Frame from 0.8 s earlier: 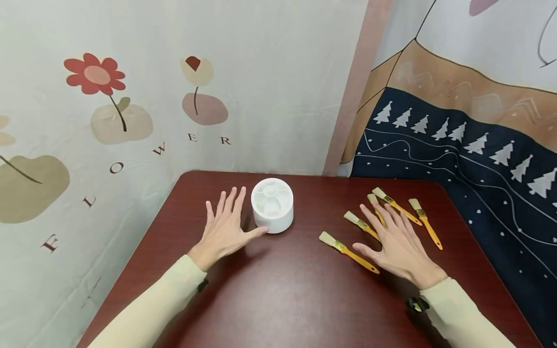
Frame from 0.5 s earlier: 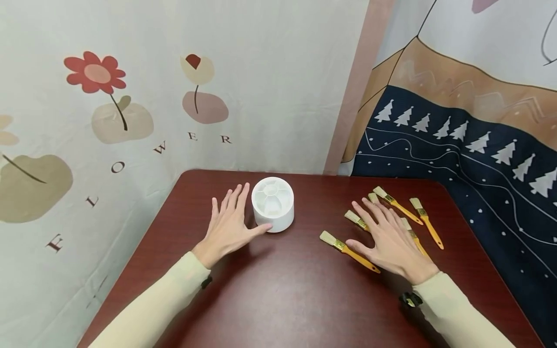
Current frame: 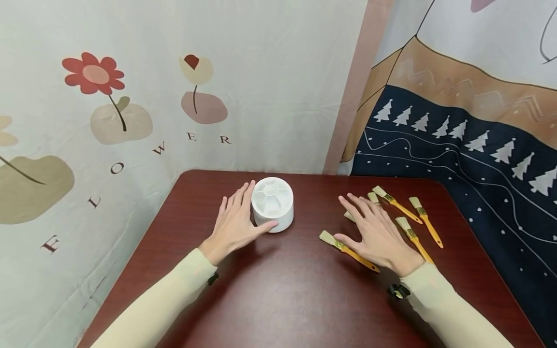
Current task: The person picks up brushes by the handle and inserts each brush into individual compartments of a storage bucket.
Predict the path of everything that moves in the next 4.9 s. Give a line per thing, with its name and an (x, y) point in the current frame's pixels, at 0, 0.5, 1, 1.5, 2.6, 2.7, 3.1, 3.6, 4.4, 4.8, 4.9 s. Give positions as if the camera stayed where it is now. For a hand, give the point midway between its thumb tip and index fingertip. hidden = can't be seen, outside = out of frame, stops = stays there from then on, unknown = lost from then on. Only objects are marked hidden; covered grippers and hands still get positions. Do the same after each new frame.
white round compartment bucket: (273, 205) (274, 205) (275, 204) (275, 204) (283, 207) (284, 207) (287, 209) (292, 210) (301, 214) stops
left hand: (257, 201) (261, 199) (262, 197) (261, 198) (270, 202) (271, 203) (273, 204) (279, 205) (288, 209) stops
right hand: (330, 218) (321, 218) (319, 219) (319, 222) (330, 241) (331, 243) (333, 246) stops

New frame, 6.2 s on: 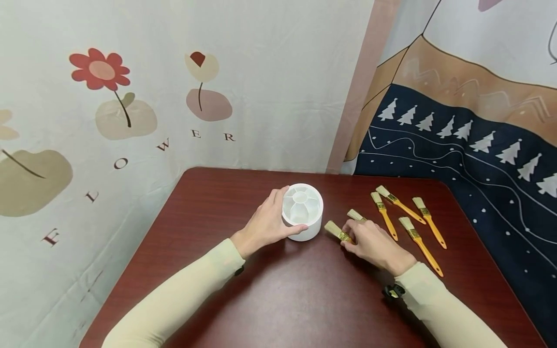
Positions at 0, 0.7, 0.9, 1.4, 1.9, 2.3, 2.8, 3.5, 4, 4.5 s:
yellow-handled paint brush: (350, 241) (347, 234) (346, 232) (342, 228) (335, 224) (328, 217) (329, 215) (323, 206) (318, 202) (316, 201)
right hand: (336, 240) (334, 236) (333, 233) (328, 230) (322, 228) (317, 222) (316, 217) (312, 208) (306, 203) (306, 201)

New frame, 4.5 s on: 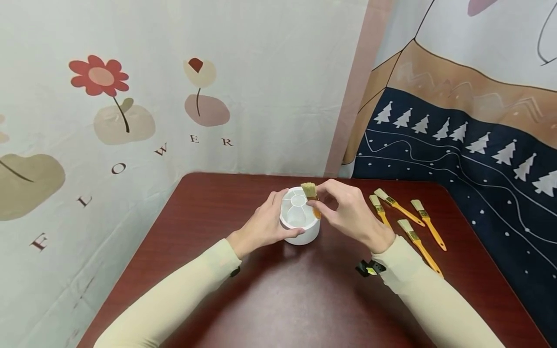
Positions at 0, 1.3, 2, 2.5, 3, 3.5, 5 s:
yellow-handled paint brush: (313, 202) (309, 209) (308, 214) (308, 218) (308, 220) (307, 220) (296, 221)
right hand: (303, 203) (302, 211) (302, 220) (303, 223) (304, 225) (306, 224) (337, 215)

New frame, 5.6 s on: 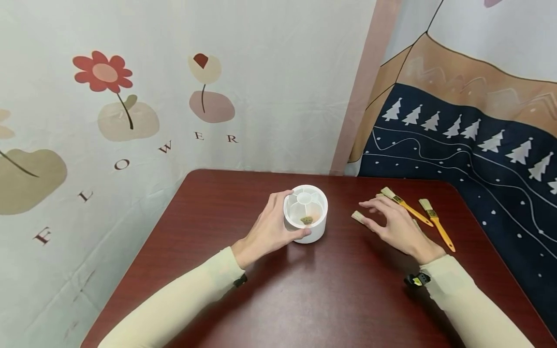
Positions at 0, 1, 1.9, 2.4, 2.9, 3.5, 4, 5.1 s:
yellow-handled paint brush: (372, 226) (372, 226) (376, 229) (375, 228) (374, 228) (374, 225) (370, 220) (364, 216)
right hand: (355, 214) (362, 225) (362, 227) (362, 227) (362, 227) (362, 224) (359, 220) (353, 215)

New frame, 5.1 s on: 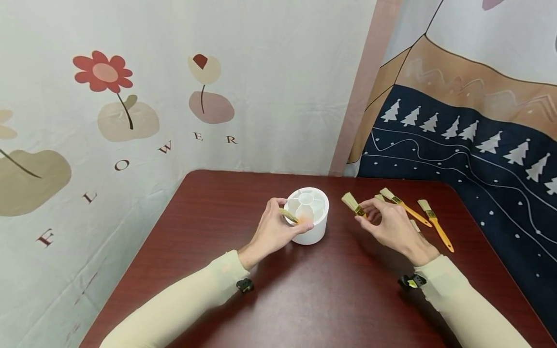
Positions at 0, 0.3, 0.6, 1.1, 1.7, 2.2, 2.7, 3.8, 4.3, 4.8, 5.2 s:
yellow-handled paint brush: (364, 216) (362, 216) (359, 216) (353, 213) (343, 207) (332, 205) (325, 203) (318, 218) (316, 219) stops
right hand: (352, 215) (350, 215) (348, 214) (345, 213) (338, 208) (327, 207) (319, 203) (312, 222) stops

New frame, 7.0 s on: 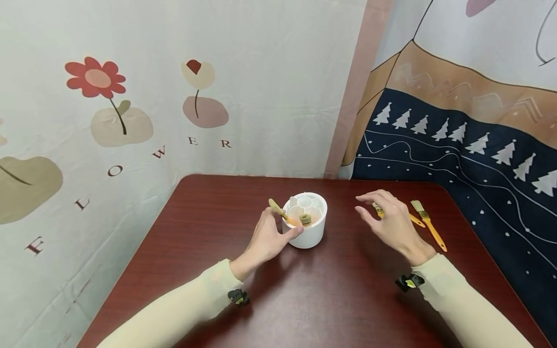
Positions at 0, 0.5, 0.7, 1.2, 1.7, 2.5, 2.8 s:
left hand: (285, 223) (284, 221) (283, 221) (282, 220) (282, 218) (281, 215) (280, 213)
right hand: (351, 205) (360, 203) (362, 204) (366, 204) (369, 209) stops

